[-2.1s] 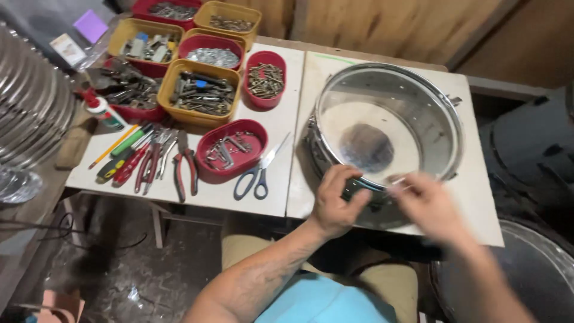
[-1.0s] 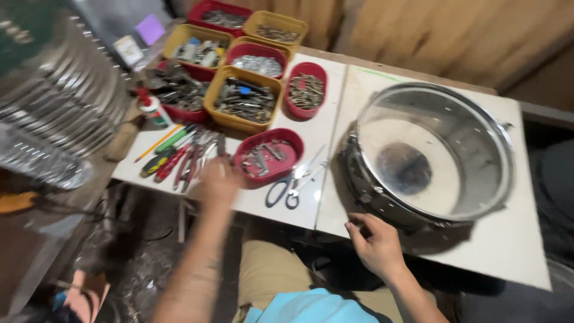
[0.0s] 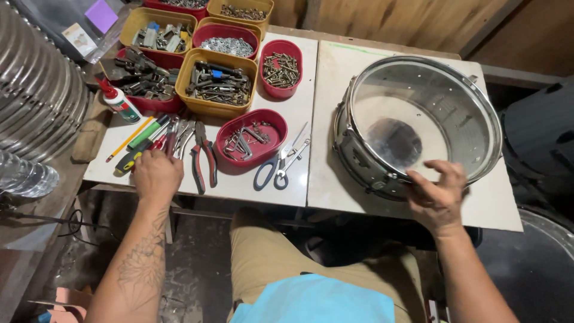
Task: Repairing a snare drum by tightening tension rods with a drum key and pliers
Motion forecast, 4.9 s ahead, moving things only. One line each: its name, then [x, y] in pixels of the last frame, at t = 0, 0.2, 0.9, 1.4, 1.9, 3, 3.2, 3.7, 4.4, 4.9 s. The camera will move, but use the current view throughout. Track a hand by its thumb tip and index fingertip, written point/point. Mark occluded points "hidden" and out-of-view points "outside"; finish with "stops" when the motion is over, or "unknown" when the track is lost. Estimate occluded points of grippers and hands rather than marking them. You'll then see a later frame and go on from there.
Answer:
snare drum with clear head: [419, 128] [425, 129] [436, 132] [441, 134] stops
silver locking pliers: [182, 139] [182, 139] [182, 139] [181, 135] [185, 132] [367, 209] [373, 204] [378, 189] stops
left hand: [172, 159]/[159, 156] [167, 159]/[155, 155] [170, 157]/[162, 154] [177, 158]/[178, 150] [172, 139]/[176, 147] [375, 271]/[345, 204] [368, 256]/[364, 208] [364, 232]/[373, 217] [360, 226]/[364, 207] [361, 218]/[353, 207]
right hand: [407, 183]/[408, 171] [425, 185]/[429, 177] [466, 202]/[480, 190] [463, 219]/[472, 208] [451, 225]/[457, 215] [360, 195]/[349, 203] [367, 191]/[364, 196] [371, 182]/[380, 184] [361, 196]/[369, 195] [349, 196]/[355, 200]

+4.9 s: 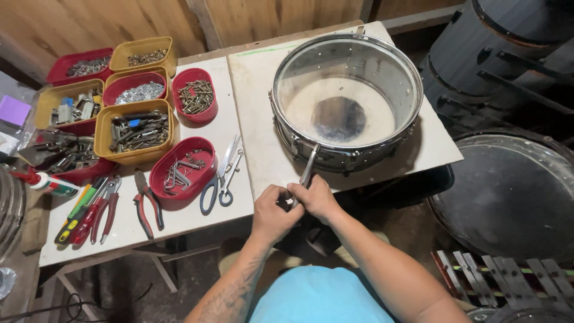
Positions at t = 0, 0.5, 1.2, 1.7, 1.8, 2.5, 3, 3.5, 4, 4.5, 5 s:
left hand: [300, 206]/[289, 199] [305, 213]/[302, 197] [313, 224]/[314, 203] [311, 221]/[312, 210] [312, 219]/[309, 208] [309, 222]/[297, 220] [304, 221]/[298, 222] [311, 216]/[300, 203] [315, 221]/[316, 208] [311, 217]/[310, 212] [312, 217]/[312, 211]
right hand: [289, 189]/[301, 190] [286, 184]/[294, 192] [295, 184]/[303, 184] [294, 195]/[298, 191] [295, 193]/[299, 193] [298, 189]/[313, 193] [298, 187]/[314, 193] [296, 186]/[305, 192] [297, 183]/[306, 189] [297, 183]/[303, 185] [298, 184]/[303, 181]

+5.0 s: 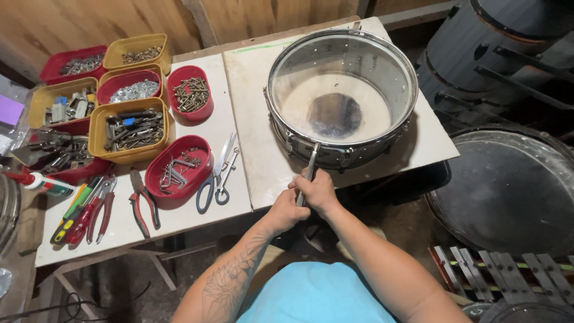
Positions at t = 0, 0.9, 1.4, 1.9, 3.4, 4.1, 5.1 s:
left hand: [308, 214]/[308, 208] [294, 210]/[299, 220] [295, 211]/[301, 221] [314, 217]/[314, 205] [306, 219]/[289, 215] [292, 206]/[295, 222] [314, 209]/[310, 204]
right hand: [293, 181]/[298, 178] [289, 188]/[299, 194] [292, 185]/[298, 190] [289, 182]/[295, 190] [290, 186]/[296, 192] [289, 185]/[292, 189] [291, 182]/[293, 187]

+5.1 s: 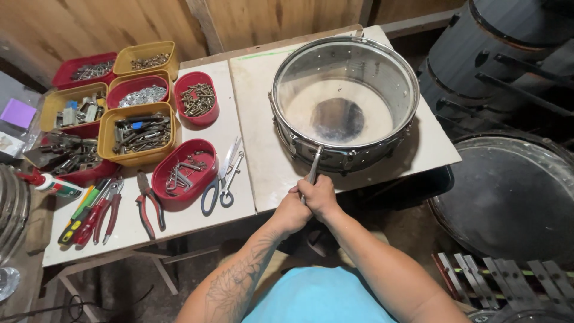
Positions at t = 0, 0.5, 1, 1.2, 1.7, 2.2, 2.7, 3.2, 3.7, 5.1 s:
left hand: [318, 211]/[314, 207] [311, 208]/[306, 207] [313, 210]/[301, 210] [307, 209]/[298, 207] [304, 211]/[297, 208] [316, 211]/[308, 214] [317, 216]/[313, 217] [316, 196]/[306, 210] [314, 200]/[308, 207] [315, 202]/[309, 212]
right hand: [295, 184]/[297, 189] [296, 183]/[295, 189] [291, 181]/[295, 188] [293, 177]/[298, 186] [315, 182]/[305, 187] [324, 172]/[308, 190] [330, 171]/[316, 194] [319, 176]/[310, 198] [302, 186]/[311, 178] [302, 183]/[309, 171]

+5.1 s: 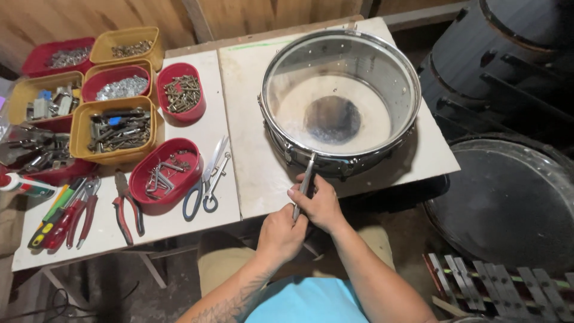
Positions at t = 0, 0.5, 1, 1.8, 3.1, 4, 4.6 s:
left hand: [302, 216]/[296, 226] [300, 218]/[297, 224] [310, 235]/[304, 209] [303, 229]/[308, 210] [304, 229]/[302, 214] [304, 238]/[309, 225] [304, 244]/[308, 232]
right hand: [290, 194]/[299, 180] [291, 204]/[298, 188] [289, 197]/[297, 186] [285, 202]/[291, 200] [292, 198]/[295, 199] [287, 200]/[295, 185] [284, 199]/[296, 189]

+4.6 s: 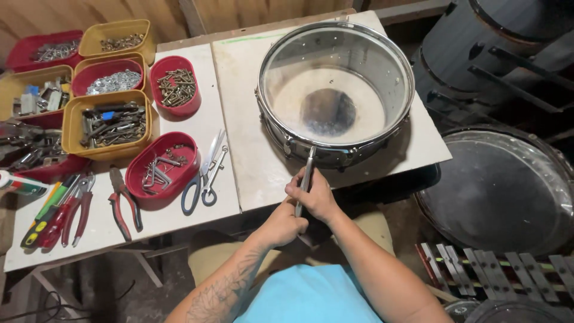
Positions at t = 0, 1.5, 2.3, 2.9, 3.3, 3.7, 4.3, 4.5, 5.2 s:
silver locking pliers: [305, 179] [307, 175] [308, 174] [310, 176] [318, 178] stops
left hand: [307, 232]/[310, 220] [303, 213]/[304, 203] [307, 216]/[307, 200] [312, 227]/[315, 211] [326, 226]/[322, 198] [323, 221]/[320, 194] [325, 220]/[312, 216] [318, 226]/[310, 232] [322, 222]/[319, 209]
right hand: [285, 188]/[296, 179] [288, 182]/[294, 186] [292, 183]/[295, 188] [295, 186]/[301, 184] [302, 189]/[308, 182] [301, 189]/[308, 179] [301, 186]/[308, 181] stops

